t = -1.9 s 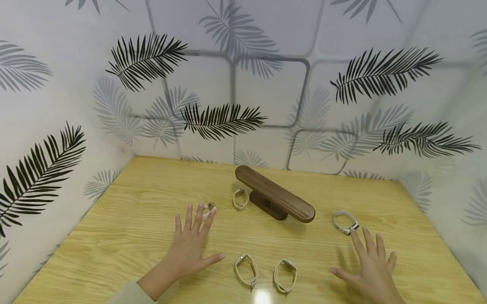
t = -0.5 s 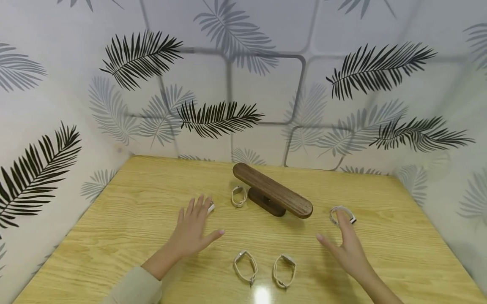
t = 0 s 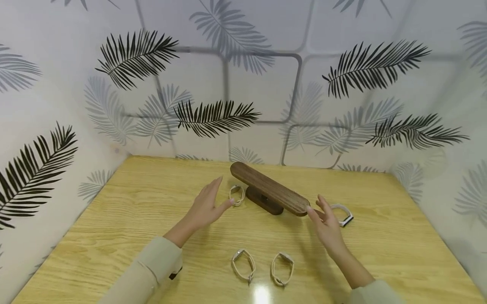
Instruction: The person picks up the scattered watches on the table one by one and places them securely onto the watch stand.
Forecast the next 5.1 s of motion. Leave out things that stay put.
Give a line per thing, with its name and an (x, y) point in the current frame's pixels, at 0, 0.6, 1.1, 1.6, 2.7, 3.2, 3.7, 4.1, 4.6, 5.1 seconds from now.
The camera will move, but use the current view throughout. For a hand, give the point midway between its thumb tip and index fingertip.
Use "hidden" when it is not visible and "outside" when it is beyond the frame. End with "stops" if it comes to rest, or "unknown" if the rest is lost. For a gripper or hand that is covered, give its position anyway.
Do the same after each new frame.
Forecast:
dark wooden watch stand: (269, 190) (269, 190) (270, 190) (269, 191) (267, 196) (266, 200) (265, 206) (266, 210) stops
left hand: (230, 185) (236, 172) (236, 169) (233, 172) (229, 182) (226, 188) (224, 197) (224, 203) (222, 197) (234, 200)
right hand: (309, 196) (302, 200) (302, 201) (302, 201) (308, 197) (308, 197) (309, 198) (309, 201) (318, 202) (338, 210)

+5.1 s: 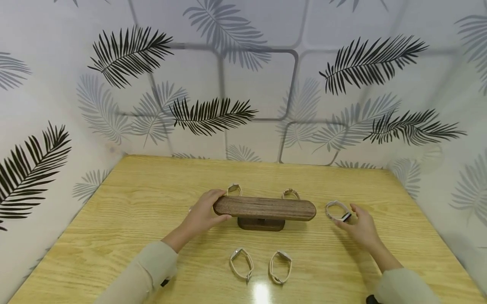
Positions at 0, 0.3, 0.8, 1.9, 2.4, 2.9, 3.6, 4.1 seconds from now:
white fitness band with dark screen: (339, 212) (338, 212) (338, 211) (325, 210) (313, 211) (302, 208) (277, 208) (273, 209)
right hand: (335, 208) (332, 214) (330, 212) (319, 207) (307, 208) (296, 204) (274, 204) (269, 204)

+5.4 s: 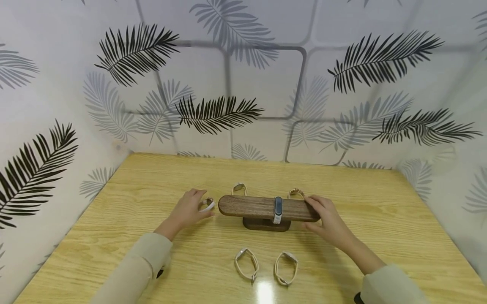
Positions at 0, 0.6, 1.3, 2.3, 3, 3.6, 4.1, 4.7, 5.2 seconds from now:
rose-gold watch with white strap: (207, 204) (209, 201) (206, 199) (208, 199) (215, 202) (221, 203) (225, 203) (231, 204) (231, 204)
left hand: (215, 197) (215, 200) (213, 194) (214, 196) (221, 199) (227, 200) (232, 200) (236, 201) (236, 201)

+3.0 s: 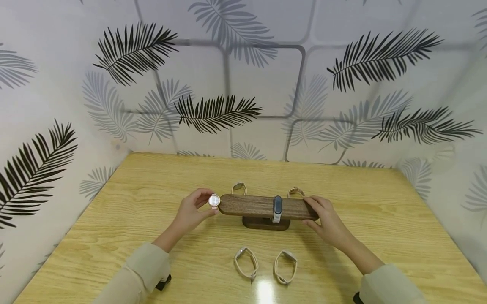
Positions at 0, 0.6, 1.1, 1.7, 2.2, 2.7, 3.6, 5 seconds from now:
rose-gold watch with white strap: (215, 201) (221, 202) (225, 202) (230, 203) (231, 203) (238, 204) (259, 206) (262, 207)
left hand: (221, 198) (227, 200) (231, 199) (236, 201) (236, 200) (243, 201) (261, 203) (233, 176)

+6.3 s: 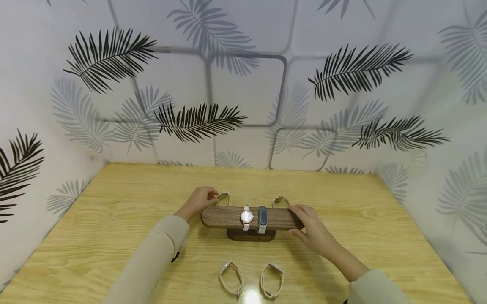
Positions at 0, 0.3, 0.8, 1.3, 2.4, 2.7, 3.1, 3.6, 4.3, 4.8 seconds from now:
round cream-faced watch with beige strap: (223, 199) (221, 201) (213, 202) (205, 205) (205, 208) (206, 207) (208, 210) stops
left hand: (223, 194) (220, 195) (213, 196) (205, 197) (205, 200) (207, 203) (209, 209) (216, 207) (217, 210) (217, 213)

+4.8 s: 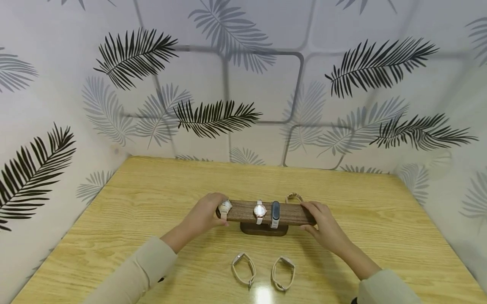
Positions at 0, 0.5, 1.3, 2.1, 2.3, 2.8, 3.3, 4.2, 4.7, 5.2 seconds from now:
round cream-faced watch with beige strap: (224, 207) (225, 208) (227, 209) (242, 210) (244, 210) stops
watch with beige strap: (284, 274) (284, 274) (284, 274) (284, 274) (284, 274) (284, 274) (284, 274) (284, 274) (283, 273) (291, 255)
left hand: (231, 207) (232, 206) (233, 206) (246, 208) (248, 208) (248, 207) (241, 205) stops
right hand: (297, 210) (298, 210) (298, 209) (297, 209) (297, 209) (298, 210) (297, 208) (286, 253) (281, 259) (288, 248)

